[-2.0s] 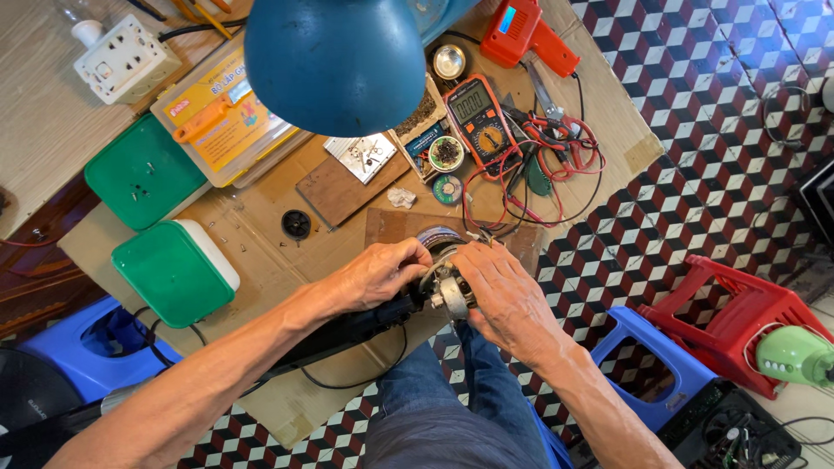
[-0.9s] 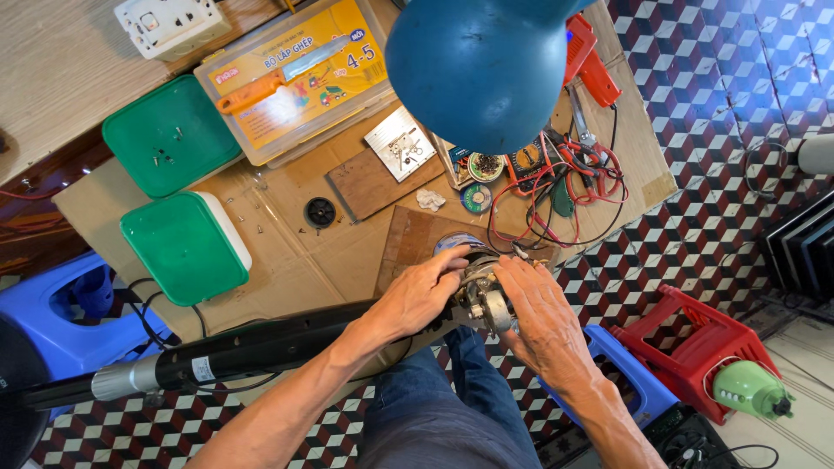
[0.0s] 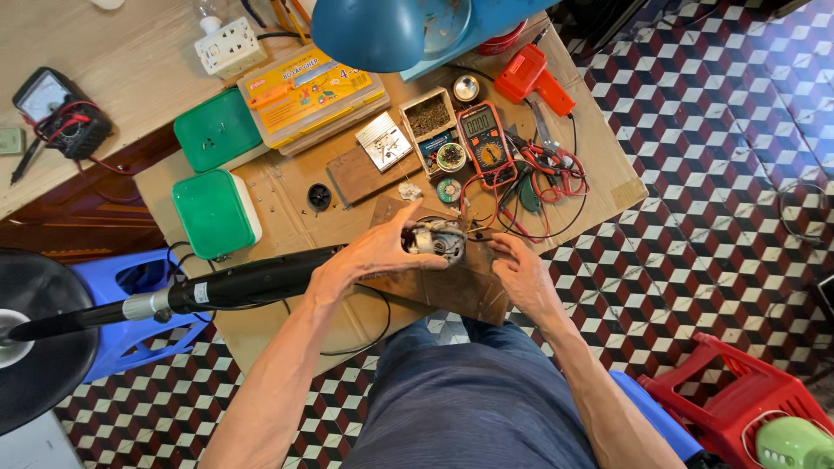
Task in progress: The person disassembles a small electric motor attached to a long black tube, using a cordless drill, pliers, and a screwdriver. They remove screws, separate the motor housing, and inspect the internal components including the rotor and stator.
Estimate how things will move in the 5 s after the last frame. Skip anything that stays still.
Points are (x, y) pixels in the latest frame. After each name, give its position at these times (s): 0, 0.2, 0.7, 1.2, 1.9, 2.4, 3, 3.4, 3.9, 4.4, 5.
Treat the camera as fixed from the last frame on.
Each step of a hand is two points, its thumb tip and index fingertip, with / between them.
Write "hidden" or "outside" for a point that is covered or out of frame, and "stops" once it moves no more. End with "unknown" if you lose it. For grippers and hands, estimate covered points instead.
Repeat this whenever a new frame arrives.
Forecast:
black fan stand tube with round base: (228, 288) (257, 294) (281, 288) (298, 289) (252, 301) (239, 308) (239, 313) (231, 281) (227, 291) (218, 308) (221, 297)
silver motor front housing with rotor shaft: (447, 242) (453, 242) (457, 241) (463, 241) (464, 234) (468, 231) (469, 234) (463, 228) (454, 220) (444, 211) (448, 218)
motor stator with copper windings and rear housing: (425, 241) (433, 241) (446, 241) (454, 242) (453, 234) hidden hidden hidden hidden (452, 229) (453, 247)
left hand: (438, 267)/(414, 202) (458, 267)/(431, 197) (457, 273)/(441, 224) (459, 267)/(447, 228) (454, 265)/(439, 204) (462, 261)/(447, 212) (465, 269)/(446, 214) (484, 232)/(465, 184) (473, 208)/(450, 172) (518, 295)/(472, 250) (409, 255)/(420, 248)
right hand: (497, 263)/(495, 236) (488, 261)/(479, 238) (473, 265)/(466, 239) (477, 262)/(469, 234) (469, 259)/(472, 214) (451, 269)/(459, 228) (457, 261)/(462, 228) (509, 197)/(458, 203) (492, 189)/(448, 183) (483, 206)/(442, 208) (486, 234)/(454, 232)

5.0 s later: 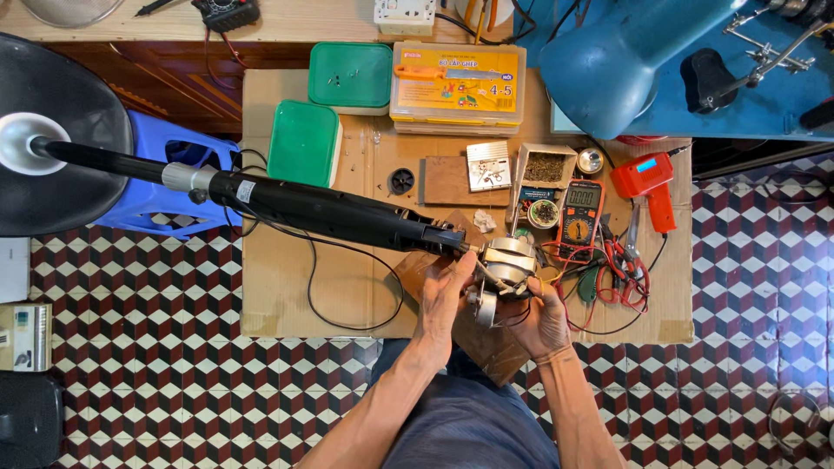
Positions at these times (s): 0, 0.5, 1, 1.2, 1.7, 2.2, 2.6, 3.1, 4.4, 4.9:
black fan stand tube with round base: (284, 203) (281, 204) (281, 204) (284, 202) (283, 203) (277, 207) (279, 212) (279, 206) (322, 212) (333, 204)
silver motor front housing with rotor shaft: (511, 251) (504, 266) (497, 275) (495, 277) (488, 270) (492, 273) (491, 273) (493, 270) (508, 282) (513, 286)
motor stator with copper windings and rear housing: (500, 279) (496, 293) (490, 304) (489, 308) (487, 302) (488, 300) (490, 302) (491, 303) (503, 309) (508, 313)
left hand: (465, 261)/(469, 263) (497, 299)/(494, 281) (491, 290)/(496, 300) (492, 293)/(498, 293) (492, 296)/(499, 290) (491, 290)/(497, 288) (489, 286)/(496, 292) (492, 286)/(494, 289) (498, 289)/(505, 300) (503, 293)/(508, 307)
right hand: (535, 284)/(503, 267) (526, 299)/(509, 252) (518, 313)/(506, 259) (522, 324)/(515, 282) (490, 286)/(483, 268) (523, 268)/(528, 259) (499, 258)/(497, 265) (483, 264)/(485, 264) (637, 275)/(633, 273) (605, 259)/(608, 261)

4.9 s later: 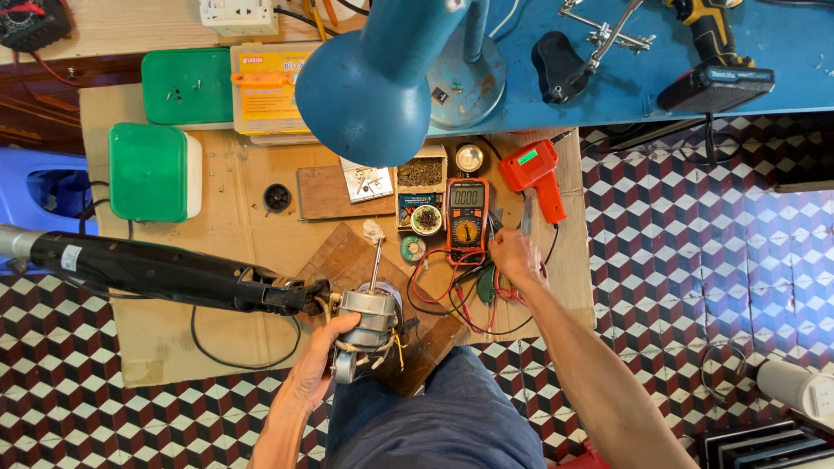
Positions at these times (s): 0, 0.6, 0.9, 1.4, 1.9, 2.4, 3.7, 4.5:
black fan stand tube with round base: (115, 264) (106, 278) (92, 294) (136, 293) (92, 299) (88, 300) (68, 296) (84, 292)
silver motor front housing with rotor shaft: (367, 304) (366, 310) (362, 315) (383, 298) (363, 302) (359, 314) (349, 307) (353, 302)
motor stator with copper windings and rear housing: (364, 334) (364, 340) (362, 346) (382, 325) (365, 334) (360, 347) (347, 337) (353, 332)
thin metal prying tool with loop handle: (496, 228) (500, 230) (495, 229) (425, 283) (429, 316) (412, 300) hidden hidden
round metal tin with white scraps: (382, 298) (382, 298) hidden hidden hidden hidden (370, 269) (367, 273)
left hand: (349, 317)/(370, 324) (350, 325)/(370, 331) (349, 328)/(372, 331) (379, 334)/(369, 309) (349, 320)/(374, 330) (346, 331)/(369, 340) (332, 327)/(355, 332) (343, 320)/(360, 324)
right hand: (490, 243)/(496, 244) (506, 237)/(502, 241) (507, 246)/(501, 249) (446, 284)/(428, 269) (419, 303)/(405, 291) (415, 301)/(413, 299) (386, 271)/(386, 262) (392, 274)/(397, 257)

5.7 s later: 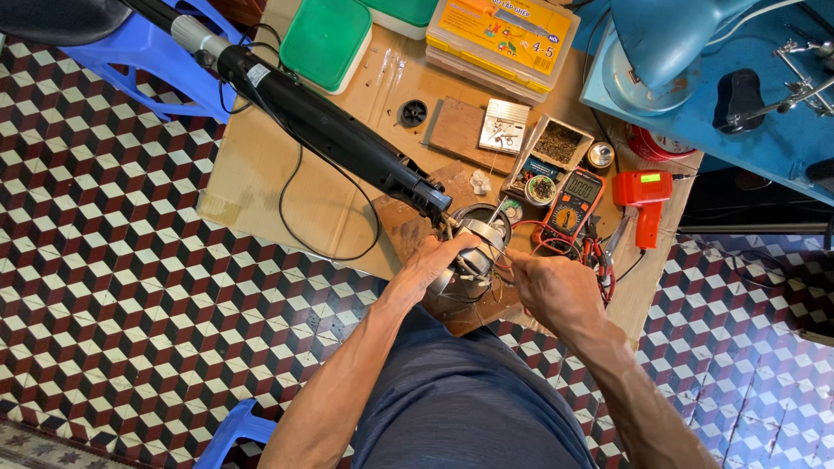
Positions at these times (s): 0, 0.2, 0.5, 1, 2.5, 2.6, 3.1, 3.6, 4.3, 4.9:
black fan stand tube with round base: (284, 100) (283, 101) (286, 101) (282, 98) (293, 95) (292, 96) (326, 107) (328, 108) (321, 105) (301, 95)
silver motor front housing with rotor shaft: (481, 236) (480, 235) (478, 238) (477, 235) (474, 243) (472, 244) (468, 253) stops
motor stator with copper windings and rear housing: (468, 263) (468, 263) (467, 265) (464, 261) (460, 269) (458, 269) (452, 275) stops
thin metal prying tool with loop handle: (503, 257) (504, 256) (504, 258) (498, 269) (500, 266) (504, 271) (500, 296) (501, 296) (499, 285) (496, 272)
left hand: (474, 241)/(473, 255) (472, 241)/(473, 256) (467, 245)/(474, 252) (462, 243)/(474, 248) (462, 248)/(462, 259) (459, 248)/(458, 259) (459, 251)/(452, 266) stops
right hand: (515, 265)/(513, 262) (516, 264)/(522, 271) (522, 265)/(513, 258) (515, 284)/(509, 258) (514, 273)/(504, 266) (518, 284)/(509, 271) (507, 310)/(501, 291) (506, 308)/(499, 287) (513, 300)/(498, 282) (507, 293)/(499, 273)

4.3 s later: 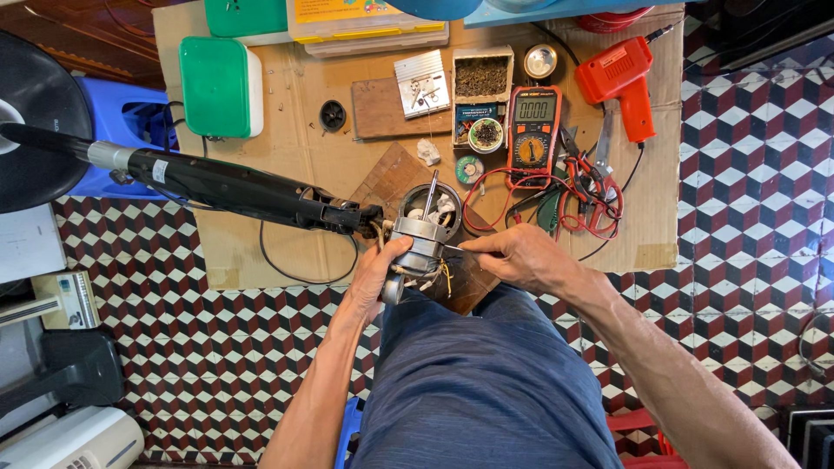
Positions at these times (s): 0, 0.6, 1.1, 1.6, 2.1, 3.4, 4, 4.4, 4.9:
black fan stand tube with round base: (198, 180) (182, 178) (167, 190) (162, 195) (173, 192) (149, 184) stops
silver motor front housing with rotor shaft: (421, 231) (415, 229) (405, 227) (396, 229) (406, 228) (400, 233) (399, 230) (402, 228) (401, 222)
thin metal prying tool with loop handle: (463, 250) (438, 247) (423, 236) (426, 236) (422, 236) (430, 223) hidden hidden hidden
left hand: (402, 239)/(414, 243) (400, 239)/(412, 246) (400, 241)/(411, 242) (396, 243)/(412, 247) (402, 244)/(410, 245) (391, 259)/(404, 256) (388, 260)/(410, 251) (391, 260)/(410, 243) (383, 256)/(411, 241)
right hand: (481, 259)/(463, 246) (455, 264)/(444, 245) (429, 249)/(426, 239) (432, 238)/(433, 234) (425, 235)/(422, 233) (403, 246)/(411, 229) (407, 252)/(422, 222) (411, 243)/(429, 223) (413, 245)/(429, 213)

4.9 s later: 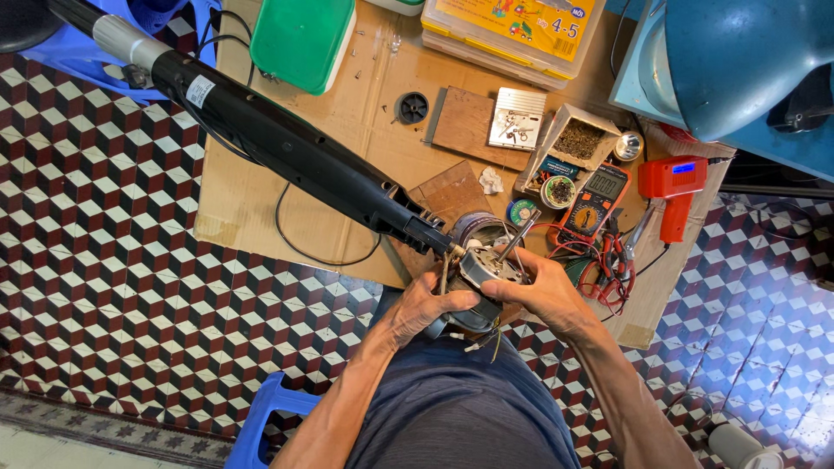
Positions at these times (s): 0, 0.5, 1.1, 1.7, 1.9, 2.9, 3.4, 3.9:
black fan stand tube with round base: (235, 115) (241, 111) (242, 111) (246, 119) (248, 116) (286, 126) (272, 114) (272, 114)
silver motor front housing with rotor shaft: (493, 267) (491, 264) (493, 263) (486, 266) (487, 267) (510, 275) (497, 262) (497, 262)
motor stator with copper windings and rear housing: (473, 307) (464, 306) (453, 305) (430, 309) (428, 305) (434, 317) (431, 303) (431, 295)
thin metal prying tool with loop handle: hidden hidden (518, 248) (514, 250) (515, 250) (546, 273) (424, 359) (425, 351)
left hand: (471, 299)/(476, 278) (466, 296)/(467, 277) (459, 297)/(460, 280) (445, 308)/(442, 280) (443, 305)/(443, 298) (439, 308)/(458, 307) (428, 284)/(456, 305) (412, 289)/(461, 290)
right hand: (490, 290)/(494, 252) (492, 279)/(496, 250) (495, 276)/(494, 258) (497, 273)/(491, 262) (497, 270)/(488, 261) (512, 274)/(524, 265) (449, 341)/(418, 324) (447, 328)/(423, 318)

